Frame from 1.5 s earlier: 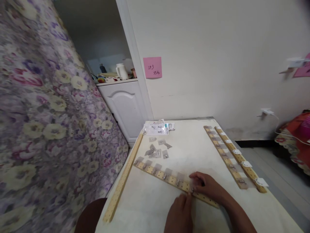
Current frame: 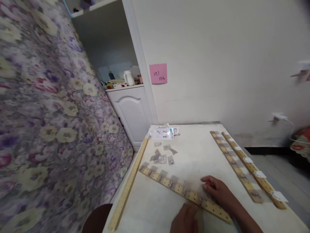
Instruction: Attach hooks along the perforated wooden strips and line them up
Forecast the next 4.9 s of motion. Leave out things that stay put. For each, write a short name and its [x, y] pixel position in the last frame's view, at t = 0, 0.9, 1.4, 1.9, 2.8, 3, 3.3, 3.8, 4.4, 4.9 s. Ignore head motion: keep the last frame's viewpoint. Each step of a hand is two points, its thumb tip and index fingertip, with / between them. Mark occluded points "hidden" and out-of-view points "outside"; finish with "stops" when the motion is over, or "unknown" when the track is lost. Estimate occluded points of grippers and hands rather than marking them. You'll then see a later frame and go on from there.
clear adhesive hook: [171, 160] [172, 154] [199, 175] [207, 191] [216, 212] [219, 212] [227, 208] [221, 204] [219, 203] [218, 204]
left hand: [192, 221]/[198, 207] [175, 159]/[174, 162] [196, 175]/[202, 176] [206, 203]/[215, 204] [216, 215]/[216, 226] [220, 216]/[220, 227] [220, 223]/outside [213, 231]/[217, 225] [208, 230]/[216, 213] [210, 231]/[216, 212]
right hand: [203, 185]/[201, 183] [204, 177]/[203, 177] [209, 172]/[200, 174] [205, 186]/[201, 182] [215, 202]/[214, 200] [218, 204]/[218, 203] [223, 198]/[226, 202] [218, 197]/[219, 198] stops

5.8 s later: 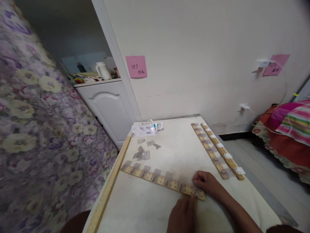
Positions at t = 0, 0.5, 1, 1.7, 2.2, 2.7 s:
left hand: [187, 212]/[194, 197] [187, 215]/[193, 199] [192, 206]/[196, 193] [190, 203]/[193, 198] stops

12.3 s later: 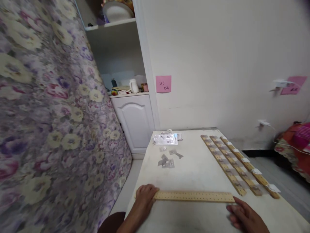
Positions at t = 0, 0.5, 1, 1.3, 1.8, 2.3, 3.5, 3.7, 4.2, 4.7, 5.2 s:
clear adhesive hook: [170, 164] [170, 164] [170, 164] [170, 164] [170, 164] [170, 164] [161, 175] [153, 181] [145, 185] [146, 196] [144, 197]
left hand: [154, 199]/[160, 191] [145, 196]/[147, 188] unknown
right hand: [233, 204]/[231, 198] [229, 200]/[231, 194] [229, 198]/[233, 191] [229, 201]/[235, 192] [231, 204]/[236, 195] unknown

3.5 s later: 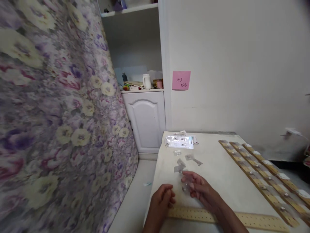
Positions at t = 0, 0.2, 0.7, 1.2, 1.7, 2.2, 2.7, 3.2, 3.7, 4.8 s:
clear adhesive hook: [186, 184] [176, 192] [165, 195] [165, 207] [163, 209] [162, 208] [164, 207] stops
left hand: [172, 190]/[174, 189] [172, 192]/[174, 192] [165, 192]/[165, 195] [156, 214]/[156, 211] [159, 219]/[161, 214] [160, 217]/[163, 213] [160, 216]/[163, 213] [160, 215]/[162, 213] [156, 212]/[158, 211] [160, 209]/[157, 208]
right hand: [190, 185]/[185, 174] [181, 195]/[175, 181] [168, 189]/[165, 184] [167, 204]/[161, 200] [167, 206]/[160, 202] [166, 205]/[160, 202] [168, 214]/[160, 200] [168, 212]/[160, 201] [165, 212]/[160, 201] [169, 213]/[163, 199]

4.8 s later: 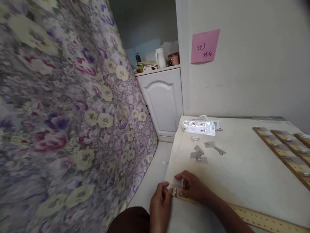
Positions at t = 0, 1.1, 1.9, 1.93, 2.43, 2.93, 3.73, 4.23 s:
plain perforated wooden strip: [237, 212] [245, 217] [241, 209] [242, 209] [224, 193] stops
clear adhesive hook: [177, 187] [174, 167] stops
clear adhesive hook: [199, 150] [199, 150] [199, 150] [199, 150] [198, 148] [199, 147] [189, 174] [194, 184]
left hand: [172, 189]/[170, 186] [165, 188]/[167, 184] [166, 185]/[167, 179] [167, 185]/[167, 179] [176, 173]/[178, 175] [182, 177]/[184, 180] [180, 174]/[181, 185] [187, 184]/[187, 192]
right hand: [181, 193]/[176, 180] [230, 216]/[220, 203] [216, 197]/[212, 187] [216, 195]/[212, 185] [207, 152]/[205, 153] [207, 152]/[205, 154] [199, 179]/[196, 180] [194, 180]/[195, 180]

